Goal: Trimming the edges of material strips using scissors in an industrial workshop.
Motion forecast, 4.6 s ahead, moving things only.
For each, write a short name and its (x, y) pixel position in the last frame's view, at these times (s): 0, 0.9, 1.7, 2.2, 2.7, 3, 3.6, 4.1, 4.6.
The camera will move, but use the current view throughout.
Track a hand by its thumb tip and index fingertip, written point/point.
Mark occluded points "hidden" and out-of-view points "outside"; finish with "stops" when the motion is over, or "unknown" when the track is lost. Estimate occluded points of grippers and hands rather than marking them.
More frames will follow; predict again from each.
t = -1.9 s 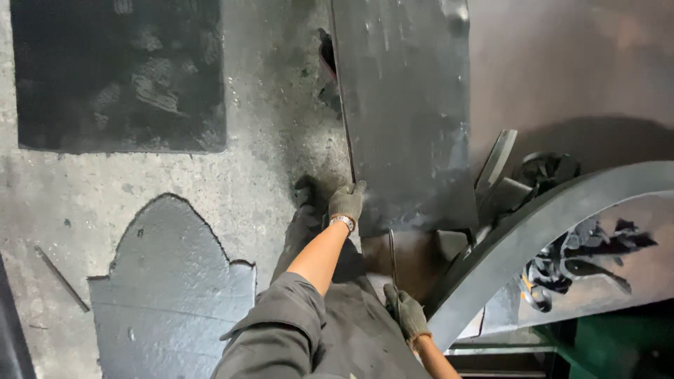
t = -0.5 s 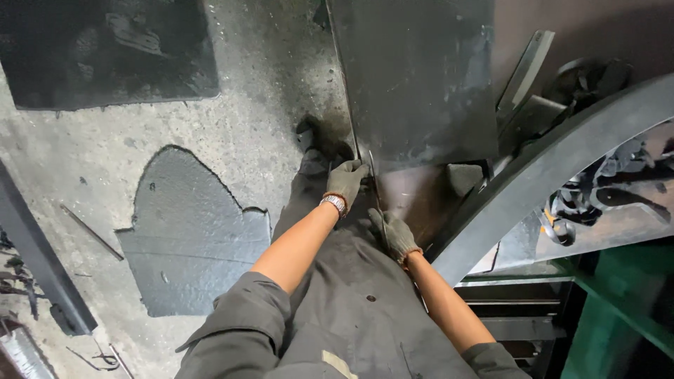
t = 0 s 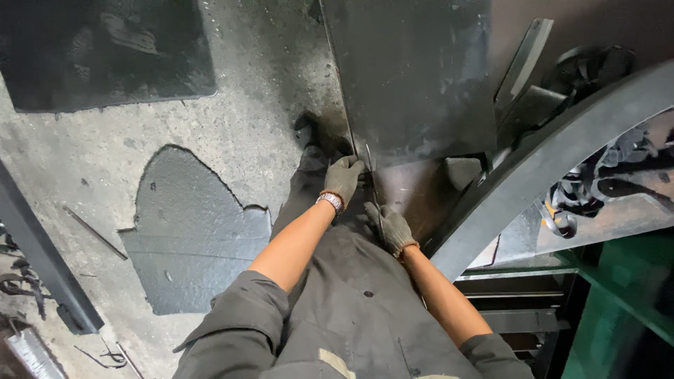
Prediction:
large metal scissors: (375, 192) (374, 189) (375, 187) (371, 168) (370, 169) (369, 167) (367, 144) (365, 142) (364, 119)
narrow black rubber strip: hidden hidden hidden (361, 157) (363, 158) (361, 160) (362, 155) (358, 139) (358, 129)
left hand: (361, 162)/(357, 158) (362, 159)/(351, 138) (362, 162)/(351, 141) (361, 159)/(351, 139) (357, 129)/(345, 107) (358, 121)/(342, 110) (359, 124)/(344, 106) (350, 97)/(338, 77) (351, 90)/(341, 76)
right hand: (367, 205)/(376, 220) (366, 204)/(368, 219) (364, 211)/(367, 209) (362, 181)/(370, 195) (363, 185)/(372, 193) (365, 184)/(374, 192) (366, 158)/(364, 169) (363, 160)/(369, 166) (354, 146)/(365, 149)

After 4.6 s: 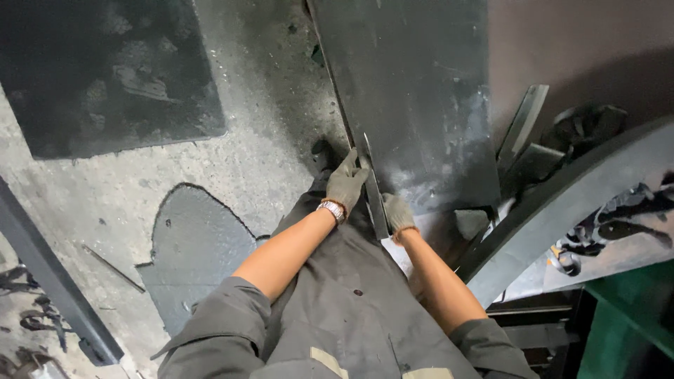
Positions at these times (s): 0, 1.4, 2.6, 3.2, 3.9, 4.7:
large metal scissors: (376, 179) (368, 157) (361, 130) (357, 131) (352, 102) (350, 103)
narrow black rubber strip: (374, 200) (364, 194) (351, 162) (348, 138) (343, 116) (338, 107)
left hand: (366, 167)/(354, 150) (356, 144)/(347, 127) (347, 118)/(337, 103) (339, 92)/(326, 67) (337, 77)/(329, 65) (329, 52)/(319, 41)
right hand: (368, 206)/(378, 205) (366, 174)/(373, 179) (356, 150)/(367, 158) (357, 146)/(366, 156) (350, 118)/(357, 129) (350, 119)/(359, 131)

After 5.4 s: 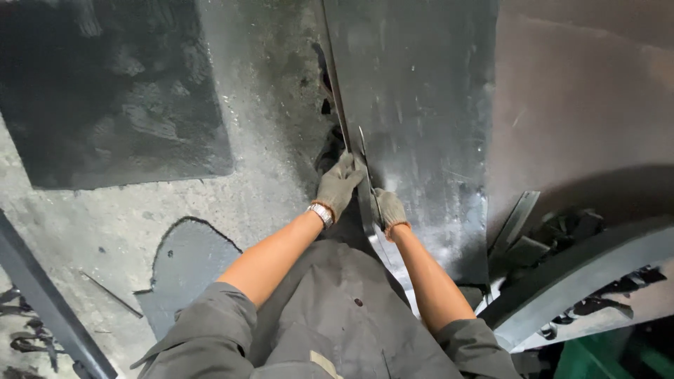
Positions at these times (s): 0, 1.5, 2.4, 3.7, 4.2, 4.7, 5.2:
large metal scissors: (370, 175) (363, 151) (359, 121) (352, 87) (351, 96) (347, 56) (347, 52)
narrow black rubber strip: (366, 208) (358, 171) (356, 158) (338, 130) (338, 109) (331, 87) (333, 64)
left hand: (361, 174)/(358, 157) (352, 124)/(338, 106) (349, 104)/(337, 88) (341, 61)/(331, 54) (334, 35)/(322, 16) (331, 19)/(322, 9) outside
right hand: (369, 193)/(372, 197) (358, 167)/(365, 174) (358, 145)/(363, 151) (346, 103)/(354, 117) (347, 114)/(356, 120) (343, 79)/(346, 99) (338, 72)/(351, 90)

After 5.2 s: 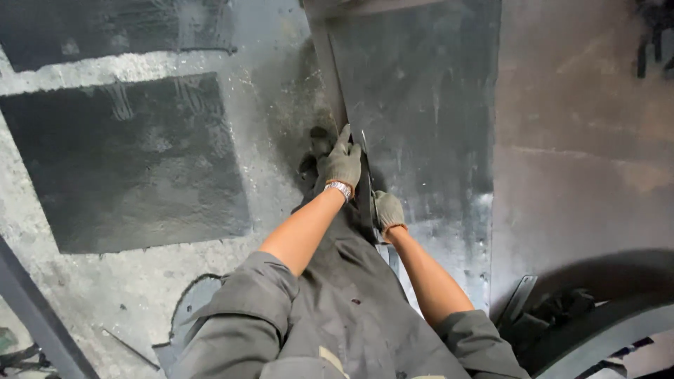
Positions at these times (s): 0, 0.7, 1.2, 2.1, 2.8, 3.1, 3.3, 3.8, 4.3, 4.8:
large metal scissors: (370, 175) (368, 168) (366, 152) (362, 127) (360, 125) (358, 106) (357, 100) (355, 99) (354, 94) (348, 69)
narrow black rubber strip: (364, 206) (363, 197) (364, 186) (358, 170) (349, 158) (344, 150) (348, 146) (343, 142) (343, 141) (337, 138)
left hand: (360, 145)/(347, 127) (359, 142)/(348, 126) (355, 113)/(340, 96) (355, 107)/(343, 90) (346, 76)/(333, 61) (346, 73)/(335, 58) (348, 71)/(335, 61) (343, 46)/(327, 35) (337, 46)/(326, 32) (337, 44)/(327, 33)
right hand: (363, 194)/(372, 202) (364, 187)/(372, 193) (363, 170)/(367, 179) (360, 143)/(367, 152) (355, 141)/(365, 153) (353, 122)/(363, 139) (352, 116)/(364, 128) (350, 117)/(361, 129) (348, 109)/(360, 122) (344, 89)/(354, 101)

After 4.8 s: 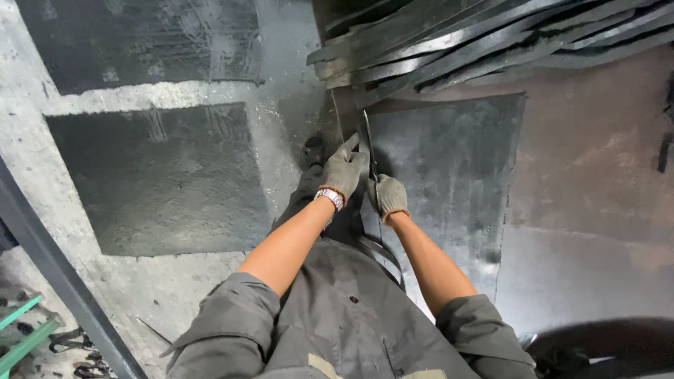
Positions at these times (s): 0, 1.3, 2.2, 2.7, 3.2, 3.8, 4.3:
large metal scissors: (372, 158) outside outside (552, 129) (347, 202) (304, 300) (279, 360)
narrow black rubber strip: (358, 221) (379, 164) (576, 8) (546, 33) hidden hidden hidden
left hand: (363, 154)/(355, 137) (295, 223)/(310, 216) unknown
right hand: (368, 179)/(376, 184) (461, 104)/(476, 103) outside (662, 54)/outside (335, 211)/(338, 222) (290, 303)/(281, 307) (271, 360)/(260, 361)

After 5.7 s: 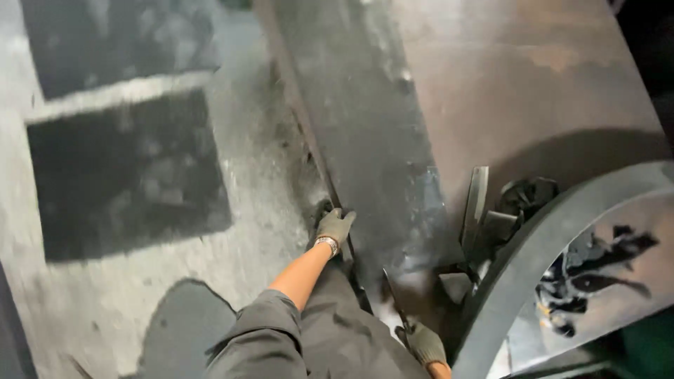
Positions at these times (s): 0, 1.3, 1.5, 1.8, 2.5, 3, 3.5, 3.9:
large metal scissors: (398, 307) (428, 326) (429, 323) (415, 336) (391, 327) (396, 326) (392, 325) (392, 322)
long black rubber sheet: (363, 132) (371, 176) (375, 181) (379, 194) (393, 226) (398, 233) stops
left hand: (351, 214)/(340, 214) (367, 269)/(364, 272) (368, 267)/(366, 272) (366, 270)/(364, 277) (370, 296)/(370, 296) (373, 299)/(375, 300) stops
right hand: (399, 334)/(409, 335) (419, 329)/(416, 353) (420, 335)/(415, 353) (418, 351)/(412, 357) (388, 343)/(397, 350) (393, 348)/(401, 348) (389, 341)/(399, 348) (388, 344)/(396, 343)

